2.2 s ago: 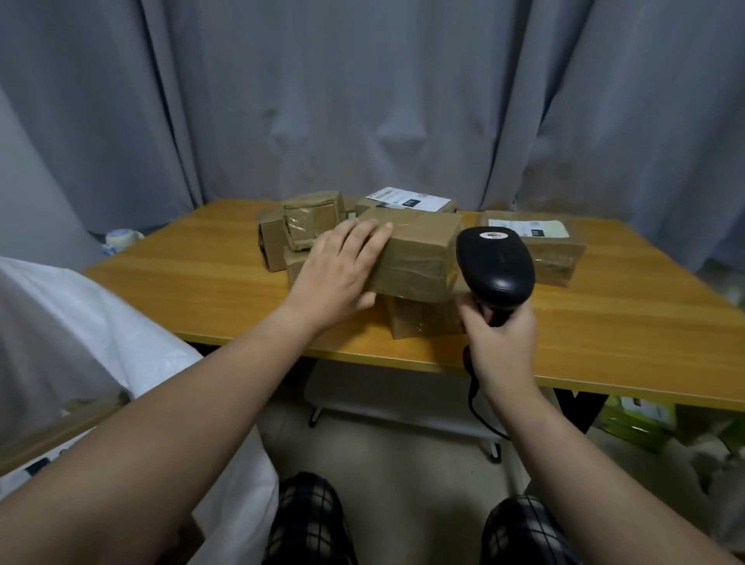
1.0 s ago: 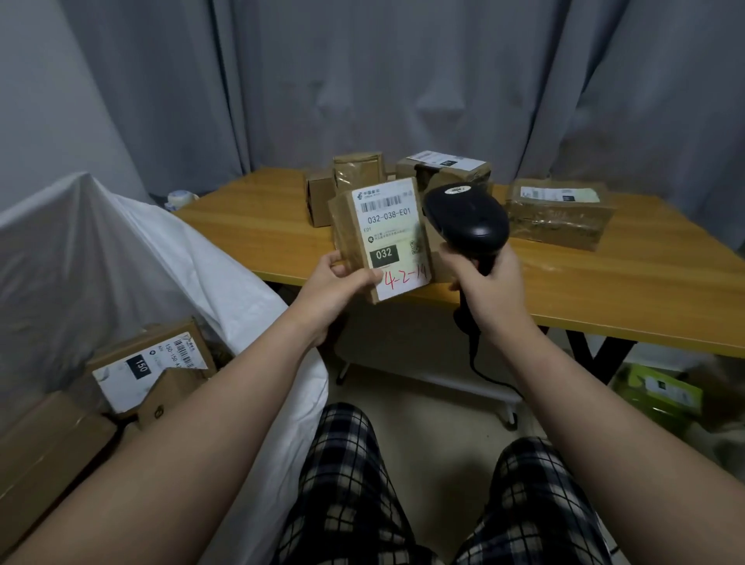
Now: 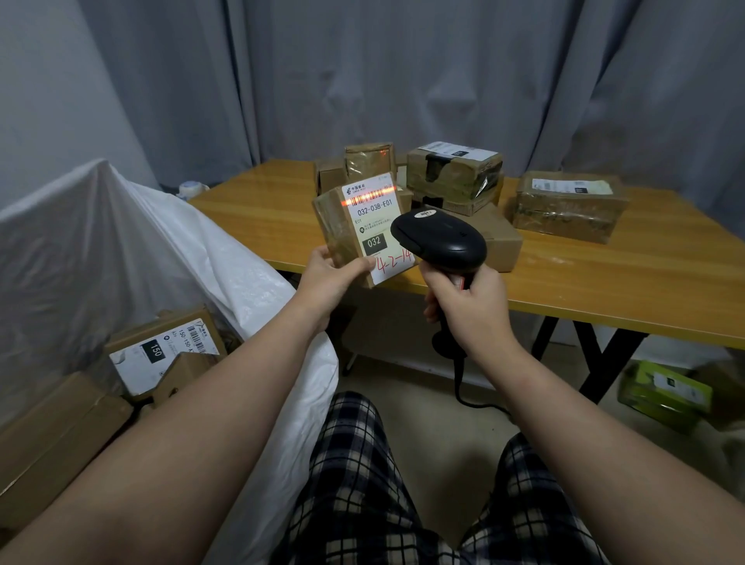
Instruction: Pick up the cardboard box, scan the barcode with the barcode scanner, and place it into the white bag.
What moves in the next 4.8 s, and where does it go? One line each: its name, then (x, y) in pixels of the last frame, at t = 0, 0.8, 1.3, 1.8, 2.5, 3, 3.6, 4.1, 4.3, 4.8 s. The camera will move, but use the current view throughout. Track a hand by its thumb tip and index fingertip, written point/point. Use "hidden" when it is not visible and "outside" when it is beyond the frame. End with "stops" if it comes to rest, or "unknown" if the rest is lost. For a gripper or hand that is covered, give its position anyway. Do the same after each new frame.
black barcode scanner: (441, 248) (441, 252) (306, 259) (208, 276) (352, 227) (439, 183) (459, 187) (465, 231) (456, 240) (449, 238)
cardboard box with 032 label and red writing: (365, 231) (361, 235) (249, 257) (162, 290) (145, 306) stops
small taped cardboard box with 070 label: (369, 161) (369, 161) (369, 161) (369, 161) (369, 161) (369, 161) (369, 147) (403, 236) (397, 237) (405, 246)
left hand: (374, 258)/(341, 245) (372, 263)/(339, 250) (270, 297)/(218, 271) (149, 332)/(116, 271) (294, 238)/(281, 213) (398, 166)/(379, 133) (336, 147)/(337, 149) (359, 234)/(374, 242) (430, 258)/(360, 232) (410, 240)/(395, 208)
right hand: (422, 266)/(423, 271) (420, 271)/(424, 270) (284, 284)/(297, 289) (194, 291)/(211, 299) (336, 241)/(341, 244) (423, 192)/(427, 204) (439, 197)/(446, 191) (430, 248)/(439, 229) (419, 258)/(430, 242) (428, 260)/(438, 236)

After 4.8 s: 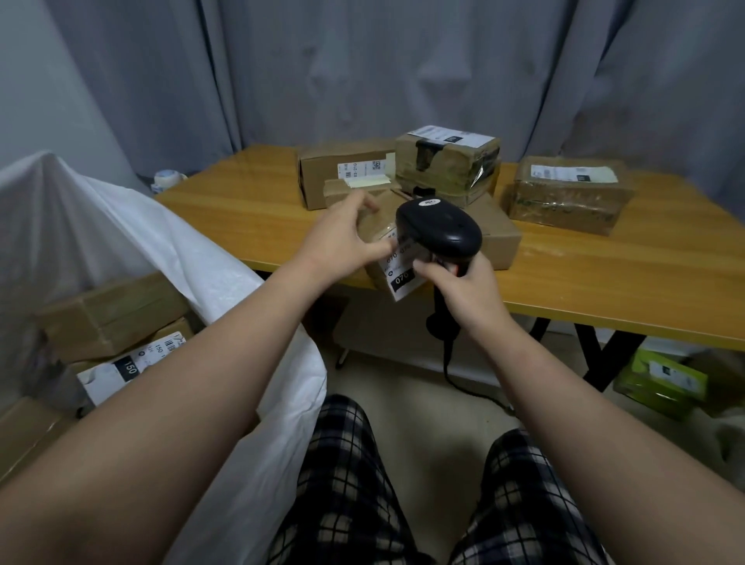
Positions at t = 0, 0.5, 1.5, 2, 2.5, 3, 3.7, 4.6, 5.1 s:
black barcode scanner: (441, 238) (475, 276) (472, 308) (350, 289) (277, 298) (305, 305) (418, 218) (425, 217) (418, 235)
small taped cardboard box with 070 label: (393, 247) (404, 247) (401, 246) (264, 281) (185, 318) (197, 349) hidden (171, 343) (171, 343)
small cardboard box with 502 label: (352, 190) (352, 190) (352, 190) (352, 190) (352, 190) (352, 190) (367, 200) (361, 235) (358, 235)
left hand: (398, 241)/(381, 204) (392, 235)/(397, 206) (388, 236)/(389, 202) (234, 297)/(209, 251) (180, 358)/(155, 317) (213, 351)/(212, 330) (366, 205)/(354, 168) (335, 209)/(320, 213) (354, 254)/(313, 208)
right hand: (418, 263)/(429, 235) (448, 289)/(455, 303) (446, 326)/(454, 324) (321, 318)/(335, 309) (271, 346)/(275, 307) (295, 335)/(302, 305) (399, 237)/(411, 220) (399, 222)/(406, 216) (392, 246)/(404, 224)

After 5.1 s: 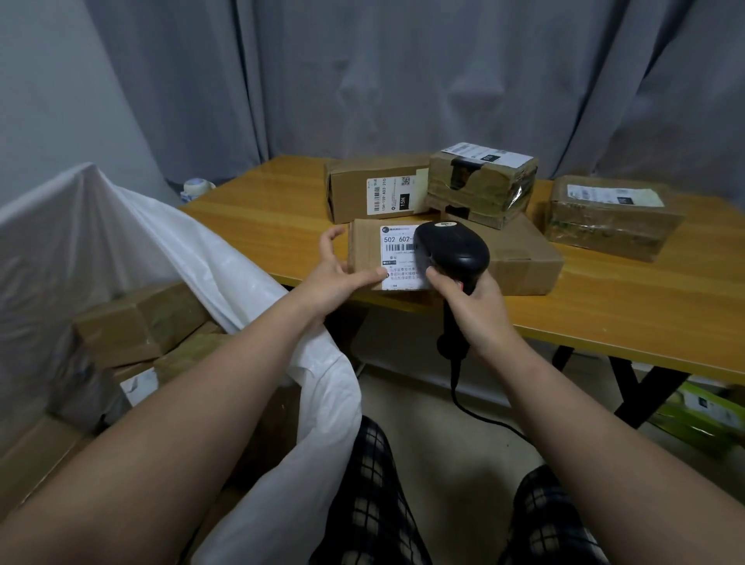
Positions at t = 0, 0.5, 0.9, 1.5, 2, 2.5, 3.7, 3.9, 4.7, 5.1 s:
black barcode scanner: (454, 259) (448, 307) (451, 314) (449, 319) (454, 308) (329, 288) (531, 222) (561, 191) (533, 204) (490, 223)
small cardboard box with 502 label: (390, 255) (385, 254) (385, 252) (383, 252) (387, 250) (143, 269) hidden hidden hidden hidden
cardboard box with black tape and 010 label: (482, 183) (482, 183) (482, 183) (482, 183) (482, 183) (482, 183) (482, 183) (482, 176) (422, 154) (411, 237)
left hand: (385, 275)/(344, 225) (382, 279)/(333, 225) (382, 277)/(330, 227) (382, 275)/(328, 226) (385, 272)/(330, 223) (145, 293)/(45, 256) (439, 238)/(431, 200) (470, 184)/(435, 164) (416, 142)/(380, 142) (392, 227)/(373, 192)
right hand: (427, 269)/(439, 247) (422, 325)/(431, 332) (425, 332)/(436, 326) (427, 340)/(435, 334) (430, 326)/(437, 327) (303, 321)/(309, 327) (504, 241)/(507, 243) (531, 205)/(534, 204) (514, 205)/(516, 211) (464, 243)/(470, 229)

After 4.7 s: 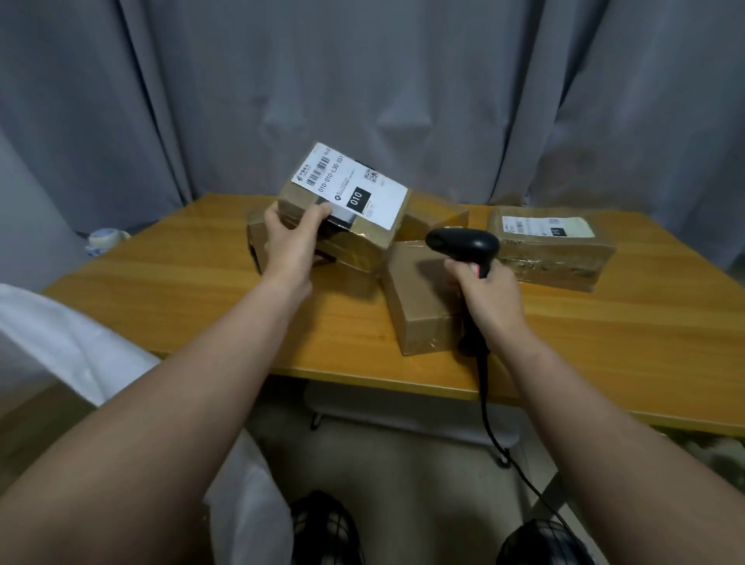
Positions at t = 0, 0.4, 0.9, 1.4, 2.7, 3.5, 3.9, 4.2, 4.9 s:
black barcode scanner: (468, 255) (419, 295) (419, 347) (427, 351) (254, 412) (326, 424) (436, 341) (511, 307) (538, 342)
cardboard box with black tape and 010 label: (345, 206) (339, 303) (332, 304) (333, 302) outside outside outside stops
flat wide cardboard box with 010 label: (424, 296) (424, 296) (424, 296) (424, 296) (424, 296) (424, 296) (424, 296) (437, 290) (425, 321)
left hand: (332, 199)/(296, 196) (313, 298)/(287, 260) (311, 301)/(282, 258) (313, 302)/(285, 256) outside (172, 526)/(169, 529) (321, 358)/(316, 339) (455, 338)/(439, 283) (414, 379)/(445, 330)
right hand: (448, 257)/(452, 263) (393, 319)/(398, 302) (390, 365)/(410, 395) (399, 362)/(427, 400) (218, 486)/(235, 438) (313, 490)/(317, 452) (408, 377)/(425, 343) (483, 336)/(502, 310) (508, 372)/(527, 350)

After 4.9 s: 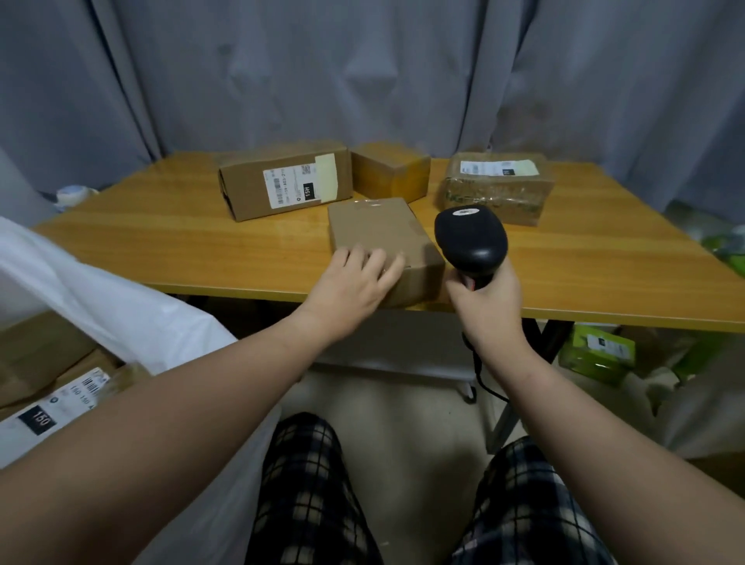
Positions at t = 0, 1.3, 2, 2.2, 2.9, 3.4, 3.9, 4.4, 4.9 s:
black barcode scanner: (471, 247) (489, 222) (433, 198) (423, 227) (433, 243) (428, 231) (146, 261) (77, 312) (313, 191)
flat wide cardboard box with 010 label: (384, 248) (389, 213) (355, 213) (358, 214) (356, 211) (352, 203) (62, 254) outside hidden
left hand: (374, 294)/(398, 247) (356, 254)/(287, 171) (338, 221)/(287, 178) (343, 218)/(297, 181) (344, 217)/(300, 183) (339, 215)/(289, 178) outside outside (259, 217)/(248, 186)
right hand: (448, 275)/(463, 254) (448, 250)/(462, 235) (401, 215)/(416, 220) (394, 245)/(404, 256) (405, 258)/(409, 276) (396, 247)/(401, 262) (117, 305)/(126, 288) (65, 346)/(80, 347) (288, 188)/(296, 191)

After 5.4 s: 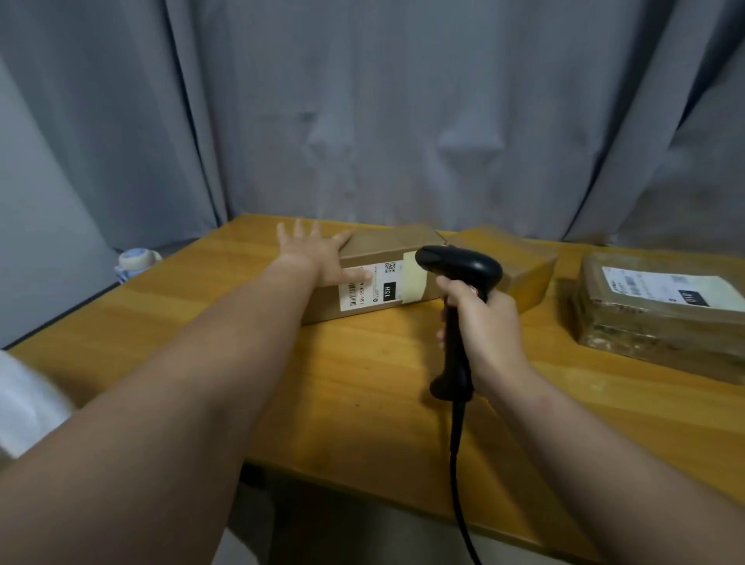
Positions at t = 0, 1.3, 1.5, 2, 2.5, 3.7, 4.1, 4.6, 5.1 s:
black barcode scanner: (461, 283) outside (708, 390) (716, 410) (646, 448) (737, 522) outside outside outside
long cardboard box with 15H label: (375, 274) (645, 494) (602, 483) (580, 465) (568, 423) (529, 398) (539, 417) hidden hidden
left hand: (373, 273)/(349, 227) (721, 260)/(625, 167) (653, 215)/(548, 201) (600, 267)/(480, 225) (551, 409)/(430, 287) (520, 432)/(458, 378) (535, 452)/(454, 392) unknown
right hand: (438, 274)/(441, 295) (660, 432)/(660, 379) (633, 422)/(643, 360) (640, 408)/(656, 376) (578, 442)/(582, 422) (659, 533)/outside (663, 546)/outside outside outside

